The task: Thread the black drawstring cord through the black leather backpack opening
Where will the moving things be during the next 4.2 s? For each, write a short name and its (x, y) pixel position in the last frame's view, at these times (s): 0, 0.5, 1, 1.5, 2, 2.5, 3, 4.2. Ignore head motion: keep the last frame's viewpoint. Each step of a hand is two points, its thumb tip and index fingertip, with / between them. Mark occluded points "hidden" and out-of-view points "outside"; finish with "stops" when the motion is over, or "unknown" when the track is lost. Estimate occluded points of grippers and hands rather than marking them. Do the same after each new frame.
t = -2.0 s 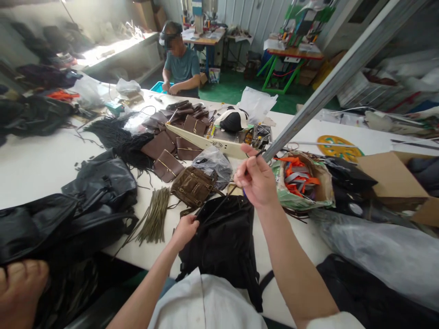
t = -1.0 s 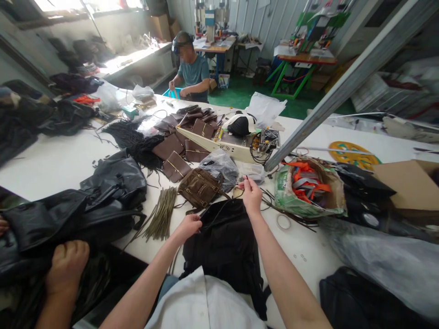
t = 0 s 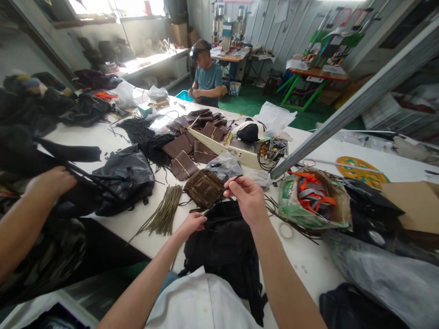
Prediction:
black leather backpack: (222, 251) (219, 246) (217, 241) (191, 221) (218, 241) (221, 248) (220, 246) (223, 245)
black drawstring cord: (216, 201) (197, 183) (187, 169) (183, 167) (182, 195) (205, 205) (209, 207) (216, 210)
left hand: (209, 218)/(206, 220) (204, 208)/(206, 215) (201, 208)/(198, 204) (184, 170)/(189, 167) (179, 192)/(183, 197) (203, 204)/(206, 208) (207, 204)/(210, 209) (215, 205)/(217, 209)
right hand: (230, 181)/(230, 182) (205, 173)/(205, 174) (197, 159)/(198, 160) (181, 164)/(184, 162) (211, 205)/(210, 205) (217, 222)/(216, 206) (216, 224)/(215, 207) (216, 208)/(216, 207)

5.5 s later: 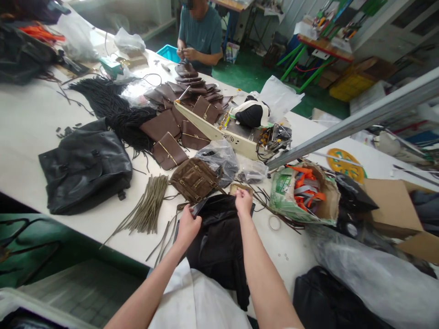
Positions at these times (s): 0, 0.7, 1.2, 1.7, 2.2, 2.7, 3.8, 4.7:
black leather backpack: (218, 242) (222, 240) (221, 239) (220, 240) (219, 243) (221, 247) (227, 253) (235, 253)
black drawstring cord: (223, 201) (235, 199) (218, 200) (215, 201) (213, 199) (219, 188) (229, 231) (256, 245)
left hand: (197, 218)/(191, 204) (202, 216)/(205, 214) (201, 217)/(206, 217) (201, 218)/(206, 219) (202, 223)/(207, 219) (202, 234)/(204, 220) (199, 234)/(205, 215) (226, 267)/(241, 249)
right hand: (237, 191)/(237, 190) (258, 186)/(257, 189) (224, 201)/(225, 200) (220, 203)/(218, 202) (217, 195)/(213, 196) (219, 164)/(216, 167) (235, 240)/(237, 239) (282, 233)/(277, 225)

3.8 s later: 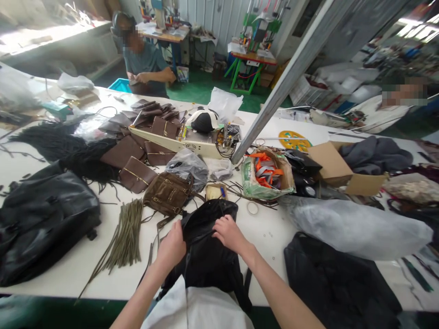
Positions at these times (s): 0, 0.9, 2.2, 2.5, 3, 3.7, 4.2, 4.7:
black drawstring cord: (206, 228) (228, 231) (254, 222) (246, 221) (233, 226) (217, 232) (222, 236) (218, 236)
left hand: (176, 242)/(179, 222) (206, 262)/(219, 241) (215, 276)/(228, 256) (215, 278)/(228, 257) (237, 258)/(230, 260) (221, 241)/(222, 234) (212, 235)/(218, 237) (210, 236)/(214, 240)
right hand: (212, 235)/(214, 233) (246, 211)/(241, 207) (283, 181)/(283, 175) (284, 196)/(278, 190) (244, 216)/(231, 206) (223, 254)/(209, 235) (237, 233)/(236, 217) (244, 240)/(235, 235)

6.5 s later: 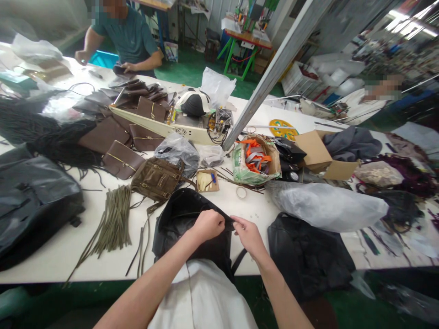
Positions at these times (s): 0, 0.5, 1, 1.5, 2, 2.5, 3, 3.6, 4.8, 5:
black drawstring cord: (225, 221) (229, 228) (230, 228) (246, 223) (266, 212) (259, 204) (224, 206) (215, 205) (212, 183) (205, 181)
left hand: (221, 222)/(220, 229) (226, 227)/(225, 232) (227, 229)/(226, 233) (228, 236)/(213, 206) (227, 236)/(208, 209) (230, 242)/(224, 224) (228, 228)/(219, 219) (211, 215)/(209, 213) (214, 240)/(201, 230) (209, 220)/(199, 224)
right hand: (235, 223)/(230, 216) (232, 224)/(230, 220) (231, 223)/(227, 224) (265, 209)/(266, 215) (306, 196)/(310, 196) (283, 182)/(283, 179) (223, 203)/(220, 203) (216, 204)/(213, 201) (211, 150)/(217, 149) (203, 172)/(205, 169)

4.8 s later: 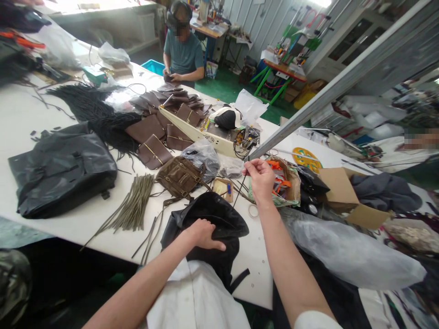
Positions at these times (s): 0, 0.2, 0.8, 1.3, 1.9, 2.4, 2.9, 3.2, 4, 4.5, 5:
black leather backpack: (206, 235) (205, 235) (202, 233) (201, 234) (201, 234) (204, 235) (205, 231) (204, 230) (207, 234) (211, 246) (211, 246)
black drawstring cord: (239, 191) (227, 189) (216, 207) (215, 206) (219, 202) (222, 195) (222, 188) (209, 195) (219, 183) (204, 201) (219, 208)
left hand: (226, 247)/(213, 234) (224, 227)/(212, 228) (222, 233)/(214, 228) (222, 233)/(213, 229) (220, 236)/(211, 234) (220, 236)/(209, 237) (218, 245)/(207, 242) (217, 253)/(207, 247) (215, 259)/(208, 252) (210, 219)/(208, 206) (227, 219)/(221, 229)
right hand: (246, 162)/(250, 162) (229, 179)/(230, 178) (217, 201)/(218, 202) (218, 201)/(219, 201) (219, 200)/(217, 202) (218, 193)/(219, 197) (226, 172)/(223, 177) (213, 173)/(211, 179) (226, 161)/(223, 166) (209, 203)/(204, 210) (235, 223)/(230, 220)

